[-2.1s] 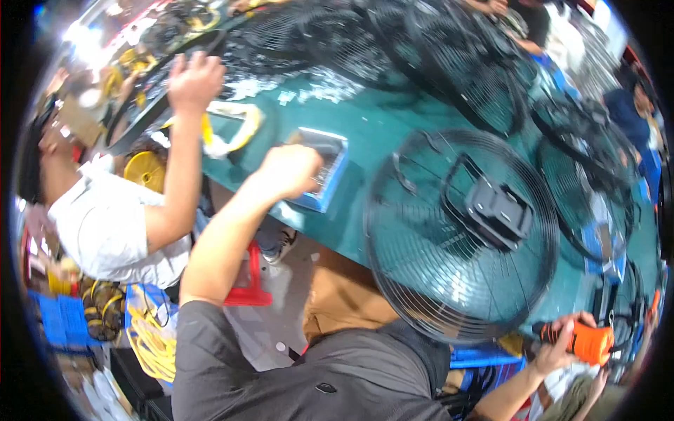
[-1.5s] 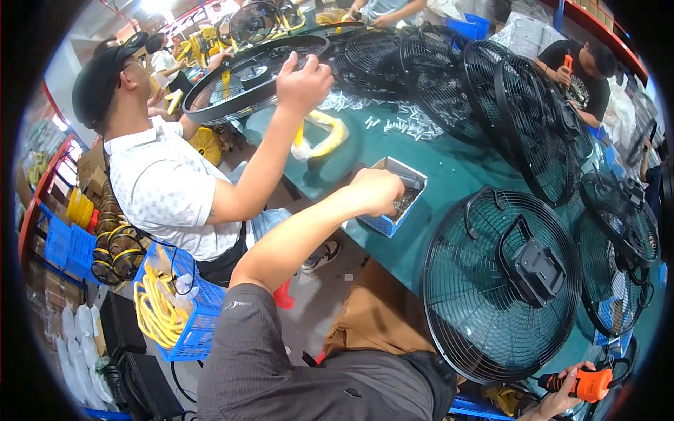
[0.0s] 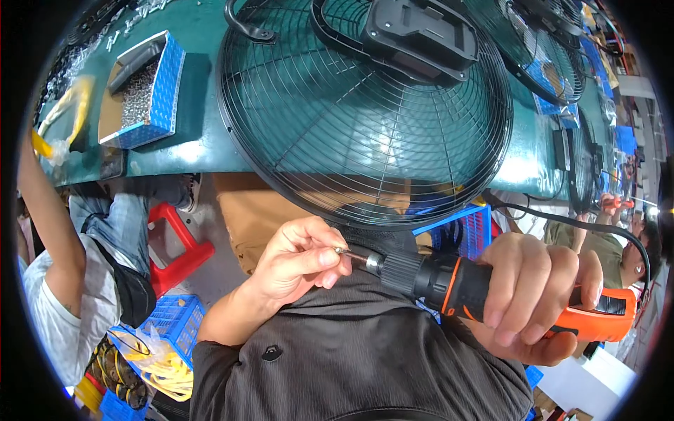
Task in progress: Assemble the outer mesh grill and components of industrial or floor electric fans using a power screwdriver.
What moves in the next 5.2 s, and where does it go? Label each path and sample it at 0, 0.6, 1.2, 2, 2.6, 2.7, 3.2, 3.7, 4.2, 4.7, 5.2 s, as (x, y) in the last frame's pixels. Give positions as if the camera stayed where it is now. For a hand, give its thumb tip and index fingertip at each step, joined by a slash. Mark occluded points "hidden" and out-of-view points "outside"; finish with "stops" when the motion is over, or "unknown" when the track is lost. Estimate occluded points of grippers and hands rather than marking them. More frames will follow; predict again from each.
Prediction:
orange and black power screwdriver: (495, 293) (485, 301) (473, 316) (413, 301) (557, 224) (553, 213) (530, 141) (563, 191) (554, 189) (551, 170) (606, 286)
black fan grill with motor and handle: (366, 89) (366, 89) (366, 89) (338, 98) (358, 95) (361, 95) (359, 92) (358, 86) stops
small silver screw: (340, 250) (347, 245) (354, 220) (312, 206) (357, 225) (351, 225) hidden hidden hidden hidden hidden
left hand: (328, 252)/(333, 242) (334, 245)/(343, 244) (336, 246)/(363, 230) (322, 213)/(319, 192) (294, 192)/(306, 187) (285, 191)/(298, 188) (377, 235)/(384, 238) (109, 148)/(109, 133) (128, 114)/(127, 114) (108, 103)/(107, 95) (265, 214)/(266, 205)
right hand: (557, 354)/(590, 288) (529, 374)/(569, 322) (457, 393)/(514, 359) (383, 379)/(448, 343) (594, 221)/(598, 176) (553, 193)/(556, 173) (529, 121)/(522, 116) (574, 174)/(579, 158) (524, 161)/(553, 151) (528, 162)/(548, 142) (568, 348)/(613, 274)

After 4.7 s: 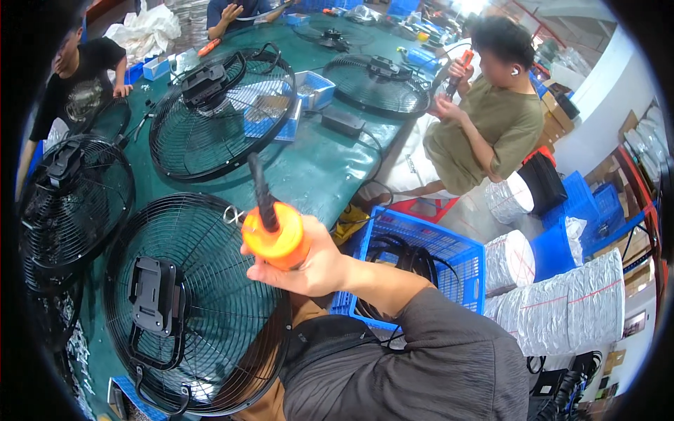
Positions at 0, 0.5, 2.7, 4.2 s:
orange and black power screwdriver: (279, 240) (312, 347) outside (271, 191)
black fan grill with motor and handle: (197, 305) (197, 305) (208, 316) (208, 294)
left hand: outside (237, 416)/(235, 410) (251, 400)/(242, 389) (280, 369)/(282, 357)
right hand: (254, 276)/(250, 237) outside/(246, 384) outside (246, 193)/(253, 187)

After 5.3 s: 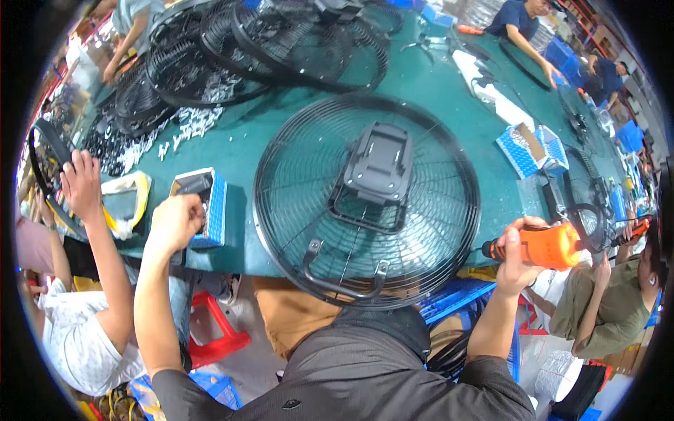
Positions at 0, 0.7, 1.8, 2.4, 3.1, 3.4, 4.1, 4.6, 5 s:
orange and black power screwdriver: (532, 247) (539, 297) (414, 342) (407, 340) (336, 314) (307, 313) (487, 296) (499, 281) (540, 218)
black fan grill with motor and handle: (366, 200) (366, 200) (366, 200) (366, 200) (366, 200) (357, 217) (360, 209) (364, 210) (365, 202)
small silver screw: hidden hidden (330, 322) (337, 323) (291, 283) (311, 291) (343, 300) hidden hidden
left hand: (196, 221)/(196, 217) (283, 312)/(282, 304) (321, 322)/(326, 316) (333, 327)/(333, 317) (322, 305)/(282, 274) (324, 308)/(319, 294) (317, 285)/(325, 290) (339, 301)/(349, 319) (362, 344)/(373, 324)
right hand: (511, 231)/(531, 218) (561, 323)/(560, 272) (466, 385)/(484, 334) (444, 383)/(460, 337) (326, 364)/(343, 308) (288, 349)/(310, 301) (531, 285)/(530, 229) (492, 260)/(495, 250) (541, 192)/(541, 183)

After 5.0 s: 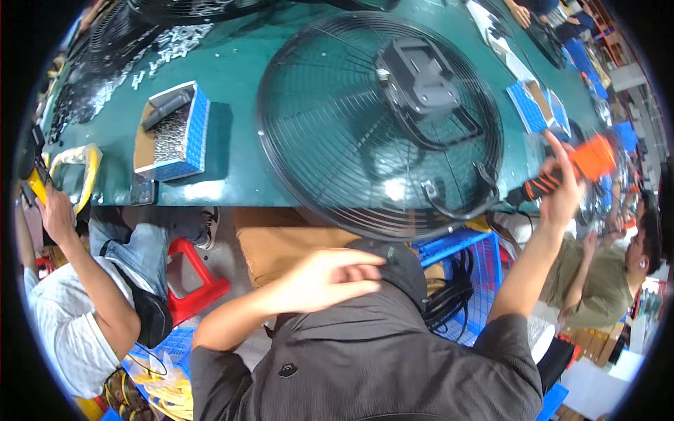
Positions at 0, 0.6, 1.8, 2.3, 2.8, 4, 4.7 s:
orange and black power screwdriver: (558, 177) (558, 189) (573, 222) (514, 261) (486, 262) (435, 220) (380, 195)
small silver screw: hidden hidden hidden hidden (351, 261) (331, 198) (306, 201)
left hand: (372, 289)/(382, 265) (182, 144)/(180, 139) (177, 136)/(189, 121) (327, 261)/(332, 250) (340, 267)/(345, 258) (343, 234)/(315, 190) (331, 228)/(308, 168)
right hand: (563, 151)/(563, 143) (552, 166)/(561, 158) (590, 208)/(591, 187) (591, 272)/(591, 208) (562, 289)/(564, 224) (448, 288)/(482, 199) (388, 237)/(406, 154)

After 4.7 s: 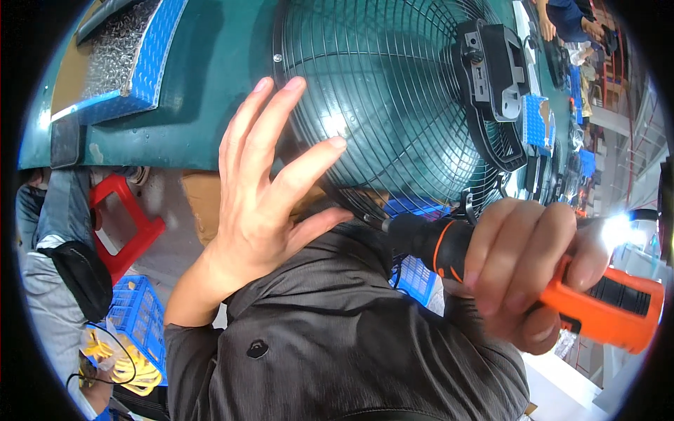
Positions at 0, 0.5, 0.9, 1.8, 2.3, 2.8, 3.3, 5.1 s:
orange and black power screwdriver: (521, 274) (522, 282) (532, 295) (504, 148) (501, 144) (502, 146) (501, 148) (500, 156)
black fan grill with motor and handle: (405, 95) (412, 92) (404, 86) (404, 86) (454, 68) outside hidden hidden
left hand: (333, 212)/(337, 137) (329, 212)/(339, 137) (335, 235)/(350, 219) (482, 247)/(499, 208) (643, 218)/(622, 161) unknown
right hand: (536, 334)/(583, 272) (498, 358)/(545, 318) (531, 363)/(582, 340) (496, 135)/(511, 149) (500, 138)/(512, 146) (497, 138)/(512, 152) stops

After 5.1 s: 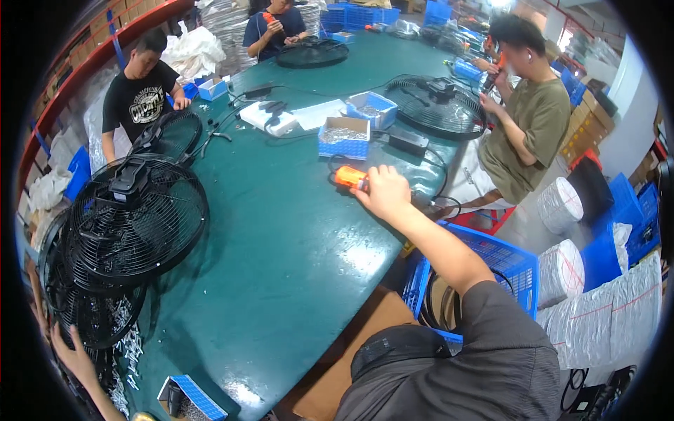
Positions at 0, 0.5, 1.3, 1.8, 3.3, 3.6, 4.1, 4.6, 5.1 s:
black plastic ring: hidden hidden hidden hidden (511, 276) (528, 202) (293, 323) (294, 330) (307, 321)
right hand: (358, 192)/(375, 178) (354, 187)/(371, 173) (359, 182)/(373, 166) (370, 198)/(376, 173) (516, 265)/(520, 272) (569, 251)/(576, 263) (387, 365)/(414, 360) (428, 255)/(425, 241) (403, 309)/(392, 293)

